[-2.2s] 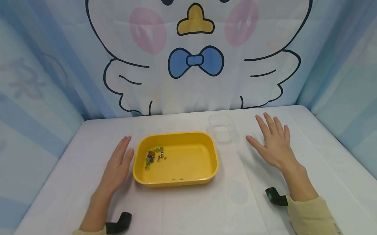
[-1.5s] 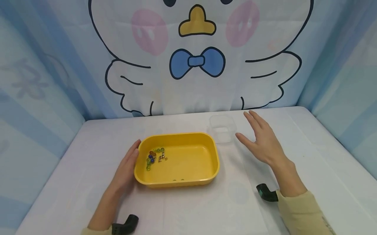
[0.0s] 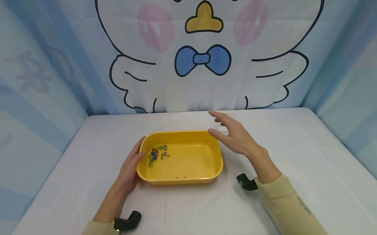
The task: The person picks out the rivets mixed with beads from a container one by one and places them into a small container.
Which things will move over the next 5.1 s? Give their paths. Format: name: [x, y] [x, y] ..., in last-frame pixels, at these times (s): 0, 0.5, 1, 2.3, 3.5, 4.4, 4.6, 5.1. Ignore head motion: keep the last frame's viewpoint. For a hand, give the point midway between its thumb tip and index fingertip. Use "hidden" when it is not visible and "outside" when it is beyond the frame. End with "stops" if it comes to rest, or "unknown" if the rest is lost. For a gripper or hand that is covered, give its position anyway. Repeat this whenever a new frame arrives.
right hand: [210, 122] [199, 120] [187, 113] [166, 133] [165, 151] [169, 158] [170, 158] [173, 158]

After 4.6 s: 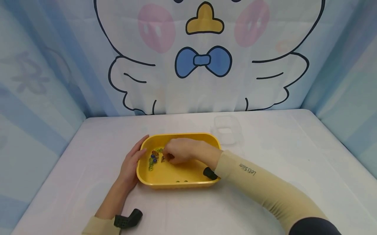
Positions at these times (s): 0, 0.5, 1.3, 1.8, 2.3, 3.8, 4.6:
small metal rivet: hidden hidden [167, 150] [173, 137] [183, 130] [213, 123] [221, 123]
right hand: [170, 160] [173, 161] [171, 151] [177, 139] [187, 132] [216, 125] [223, 125]

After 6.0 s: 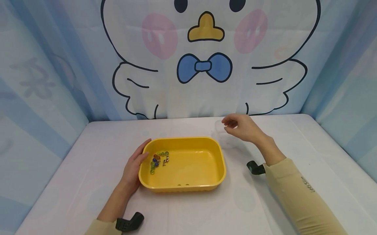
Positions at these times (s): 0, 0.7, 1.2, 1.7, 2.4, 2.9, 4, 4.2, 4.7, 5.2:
right hand: [225, 126] [218, 125] [208, 125] [200, 124] [193, 124] [183, 129] [173, 141] [171, 143] [170, 146] [169, 149]

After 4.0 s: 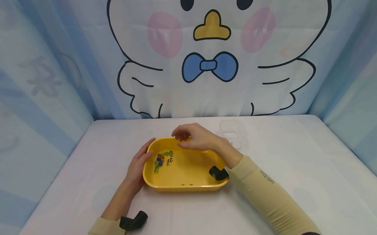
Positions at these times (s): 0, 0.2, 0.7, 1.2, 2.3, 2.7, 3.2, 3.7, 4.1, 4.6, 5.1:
right hand: [177, 141] [175, 142] [174, 146] [174, 149] [173, 158] [173, 159] [172, 161] [175, 163] stops

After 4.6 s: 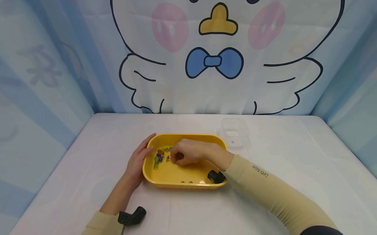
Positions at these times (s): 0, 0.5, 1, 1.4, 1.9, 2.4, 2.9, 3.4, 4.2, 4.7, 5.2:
small metal rivet: [173, 162] [172, 162] [173, 157] [174, 150] [175, 144] [177, 138] [183, 130] [192, 125] [212, 124] [221, 124] [227, 124]
right hand: [177, 162] [177, 162] [176, 156] [176, 150] [178, 145] [179, 139] [184, 131] [193, 126] [214, 125] [222, 125] [228, 126]

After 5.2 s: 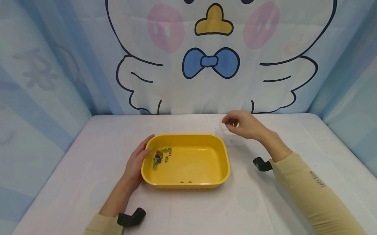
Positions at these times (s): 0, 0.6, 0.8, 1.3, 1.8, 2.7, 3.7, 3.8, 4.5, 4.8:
small metal rivet: [224, 123] [229, 124] [229, 125] [235, 141] [235, 141] [235, 141] [235, 141] [235, 141] hidden hidden
right hand: [226, 125] [230, 126] [231, 126] [232, 125] [229, 123] [217, 118] [197, 115] [195, 115] [184, 122] [180, 128]

